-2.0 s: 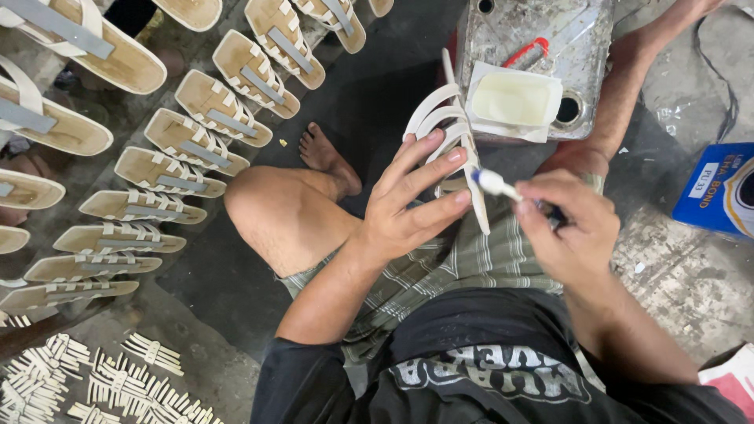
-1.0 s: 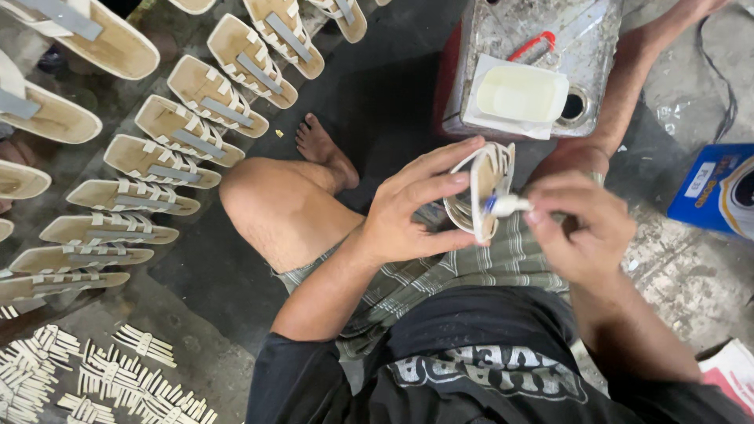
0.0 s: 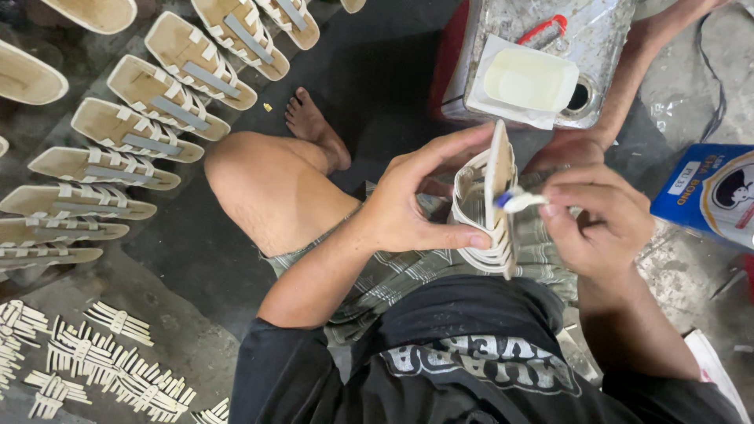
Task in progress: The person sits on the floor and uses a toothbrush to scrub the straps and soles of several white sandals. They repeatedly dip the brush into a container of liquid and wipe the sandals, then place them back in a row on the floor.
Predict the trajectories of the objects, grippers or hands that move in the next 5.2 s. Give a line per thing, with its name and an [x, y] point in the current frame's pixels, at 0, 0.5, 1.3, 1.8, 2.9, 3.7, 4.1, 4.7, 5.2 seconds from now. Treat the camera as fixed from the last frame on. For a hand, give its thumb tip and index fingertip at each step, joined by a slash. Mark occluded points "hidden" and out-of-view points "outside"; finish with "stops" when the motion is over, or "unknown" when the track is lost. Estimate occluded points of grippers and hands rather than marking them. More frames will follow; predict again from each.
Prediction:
white strappy sandal: [495, 198] [486, 214] [468, 204] [472, 205] [454, 171] [483, 197] [478, 194] [476, 191] [471, 182]
white and blue toothbrush: [545, 200] [537, 212] [529, 191] [524, 208] [586, 100] [528, 174] [531, 194] [525, 197] [523, 204]
left hand: [480, 246]/[481, 131] [470, 234]/[476, 126] [456, 172]/[468, 117] [459, 176]/[470, 122] [414, 109]/[459, 102] [468, 172]/[467, 106] [463, 164]/[460, 105] [462, 171]/[456, 109] [452, 157]/[443, 103]
right hand: [544, 197]/[556, 190] [538, 207]/[548, 202] [534, 189]/[542, 183] [528, 204]/[533, 197] [564, 89]/[563, 83] [523, 179]/[527, 163] [527, 191]/[532, 184] [522, 194]/[527, 186] [519, 205]/[528, 198]

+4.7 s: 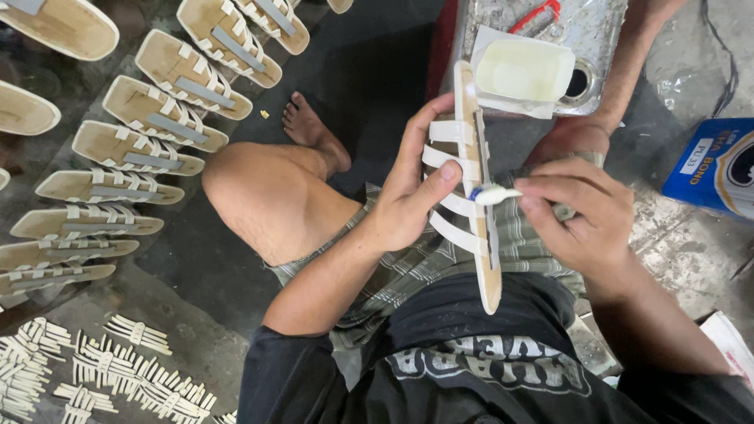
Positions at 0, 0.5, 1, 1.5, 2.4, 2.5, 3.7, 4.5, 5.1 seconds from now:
white strappy sandal: [474, 188] [469, 179] [473, 184] [452, 145] [442, 82] [443, 86] [480, 116] [472, 116] [470, 122]
white and blue toothbrush: [527, 192] [525, 199] [539, 211] [553, 225] [590, 78] [601, 82] [540, 155] [537, 188] [535, 190]
left hand: [457, 169]/[450, 105] [446, 155]/[437, 98] [454, 161]/[446, 103] [413, 143]/[385, 73] [433, 123]/[448, 113] [432, 126]/[450, 116] [463, 174]/[482, 158] [460, 169]/[477, 157] [455, 161]/[476, 152]
right hand: [523, 188]/[528, 180] [521, 200]/[529, 193] [535, 203]/[539, 196] [520, 237]/[508, 209] [563, 70]/[563, 73] [567, 80]/[571, 83] [542, 157]/[549, 150] [535, 183]/[542, 175] [531, 193]/[538, 185]

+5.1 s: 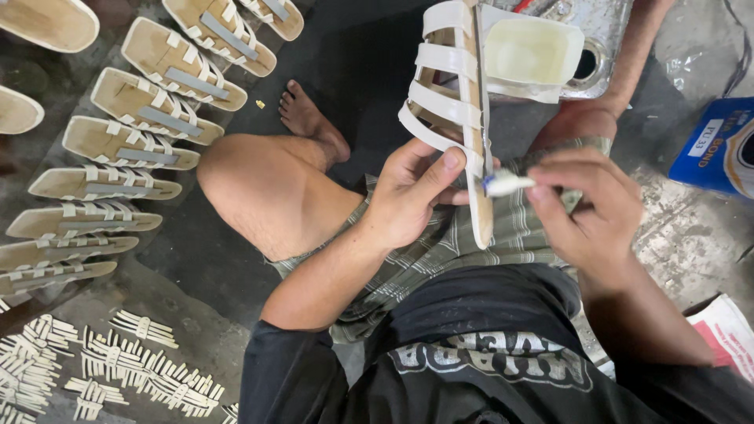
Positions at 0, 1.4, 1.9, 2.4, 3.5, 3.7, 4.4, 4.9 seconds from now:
white strappy sandal: [469, 112] [441, 106] [463, 123] [470, 136] [481, 160] [492, 189] [476, 202] [474, 199]
white and blue toothbrush: [537, 181] [580, 78] [593, 127] [522, 176] [533, 180] [550, 131] [540, 156] [558, 163]
left hand: [453, 153]/[475, 143] [447, 124]/[414, 71] [456, 157]/[448, 132] [465, 172]/[462, 181] [473, 186]/[459, 129] [479, 206]/[492, 140] [466, 201]/[472, 124] [463, 187]/[474, 177]
right hand: [533, 184]/[541, 177] [562, 71]/[563, 61] [599, 130]/[597, 115] [520, 180]/[528, 169] [531, 184]/[539, 172] [547, 141]/[556, 126] [537, 154]/[547, 147] [555, 161]/[564, 154]

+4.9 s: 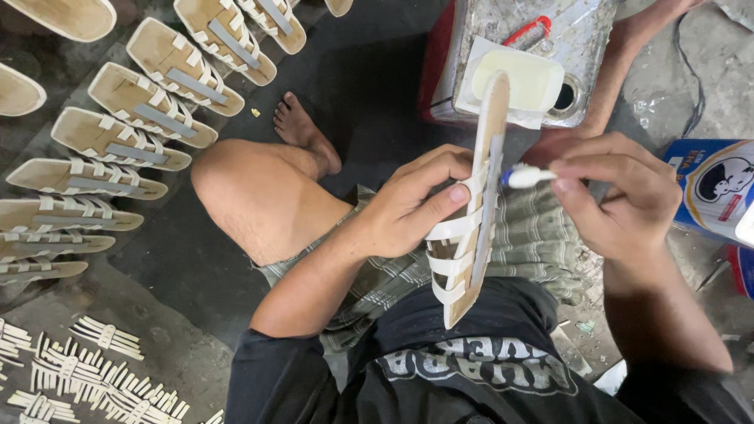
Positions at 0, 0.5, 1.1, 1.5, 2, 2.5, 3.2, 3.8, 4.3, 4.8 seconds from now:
white strappy sandal: [478, 203] [478, 200] [478, 198] [477, 190] [474, 198] [447, 165] [462, 154] [475, 160] stops
white and blue toothbrush: [556, 174] [547, 171] [539, 177] [537, 191] [533, 185] [529, 231] [600, 135] [527, 183] [533, 192] [525, 210]
left hand: [469, 190]/[479, 182] [465, 188]/[476, 184] [464, 182]/[474, 177] [468, 185]/[475, 180] [459, 189]/[472, 185] [415, 128]/[435, 130] [448, 168]/[449, 166] [468, 188]/[469, 173] stops
right hand: [554, 172]/[563, 166] [543, 167]/[551, 163] [540, 176]/[547, 169] [537, 190]/[546, 185] [530, 186]/[538, 180] [532, 226]/[532, 217] [587, 131]/[590, 130] [528, 182]/[534, 178] [532, 192]/[537, 186] [523, 211]/[531, 204]

